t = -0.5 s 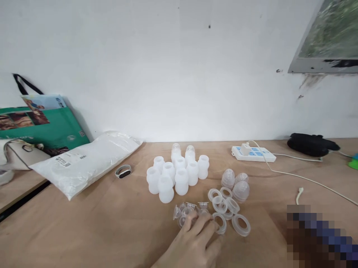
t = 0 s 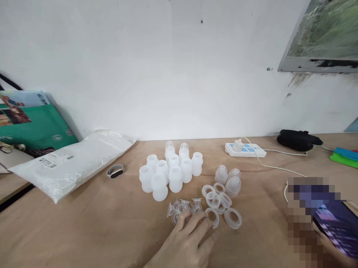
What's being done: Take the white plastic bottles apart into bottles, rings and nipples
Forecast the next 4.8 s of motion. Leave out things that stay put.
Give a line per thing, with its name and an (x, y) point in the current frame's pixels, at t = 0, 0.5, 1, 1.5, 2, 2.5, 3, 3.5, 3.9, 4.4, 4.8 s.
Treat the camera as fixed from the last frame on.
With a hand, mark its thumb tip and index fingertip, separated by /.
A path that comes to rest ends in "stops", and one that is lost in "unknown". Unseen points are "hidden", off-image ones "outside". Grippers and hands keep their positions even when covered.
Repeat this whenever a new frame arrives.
black smartphone: hidden (327, 157) (301, 134) (309, 127) (312, 124) (309, 124) (315, 122) (326, 112) (329, 110) stops
left hand: (212, 241)/(216, 235) (212, 239)/(215, 236) (214, 240)/(213, 240) (215, 243)/(214, 244) (215, 243)/(212, 244) (215, 244)/(213, 245) (216, 244)/(212, 245) (217, 246)/(214, 245) stops

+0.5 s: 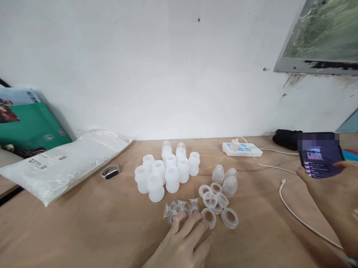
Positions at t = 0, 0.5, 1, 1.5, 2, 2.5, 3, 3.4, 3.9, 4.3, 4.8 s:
black smartphone: (321, 156) (296, 134) (303, 127) (306, 125) (303, 124) (309, 122) (320, 112) (323, 111) (322, 110) (322, 110) (322, 114)
left hand: (208, 241)/(212, 237) (210, 241)/(209, 241) (211, 245)/(210, 245) (211, 244)/(209, 245) (212, 245)/(210, 246) (212, 245)/(208, 246) (213, 248)/(210, 246) stops
right hand: (297, 167)/(327, 165) (281, 148)/(302, 142) (279, 142)/(310, 134) (279, 141)/(311, 135) (277, 142)/(310, 140) (281, 139)/(316, 137) (288, 134)/(324, 126) (291, 134)/(329, 123) (290, 134)/(327, 125) (291, 134)/(326, 126) (289, 136)/(326, 130)

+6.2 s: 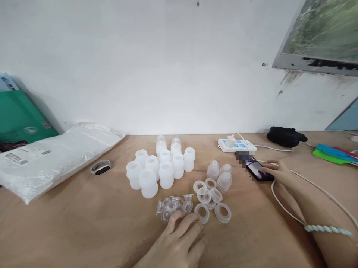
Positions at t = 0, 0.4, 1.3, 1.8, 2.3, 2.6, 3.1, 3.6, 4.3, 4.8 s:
right hand: (258, 167)/(267, 163) (264, 173)/(270, 165) (267, 169)/(260, 164) (261, 171)/(255, 167) (260, 171)/(255, 166) (260, 172)/(255, 166) (255, 170)/(248, 162) (260, 168)/(254, 163) (274, 167)/(269, 170) (277, 167)/(272, 168)

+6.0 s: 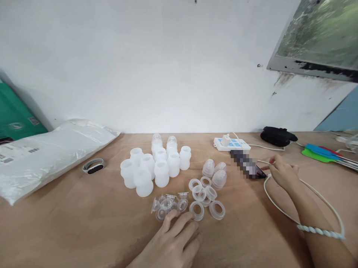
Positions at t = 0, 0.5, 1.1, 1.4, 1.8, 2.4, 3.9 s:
right hand: (270, 167)/(270, 165) (268, 167)/(268, 166) (262, 167)/(263, 166) (261, 167)/(260, 166) (260, 168)/(259, 166) (257, 169)/(257, 166) (258, 170)/(257, 166)

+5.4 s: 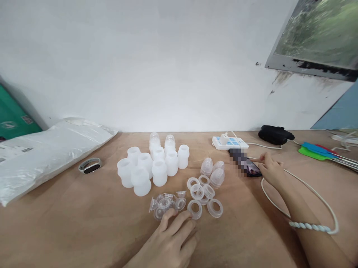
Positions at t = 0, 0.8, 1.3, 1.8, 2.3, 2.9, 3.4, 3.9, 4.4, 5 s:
right hand: (259, 164)/(258, 161) (260, 164)/(260, 162) (269, 167)/(265, 165) (267, 167)/(264, 166) (267, 167)/(264, 166) (267, 167)/(265, 166) (262, 166)/(261, 165) stops

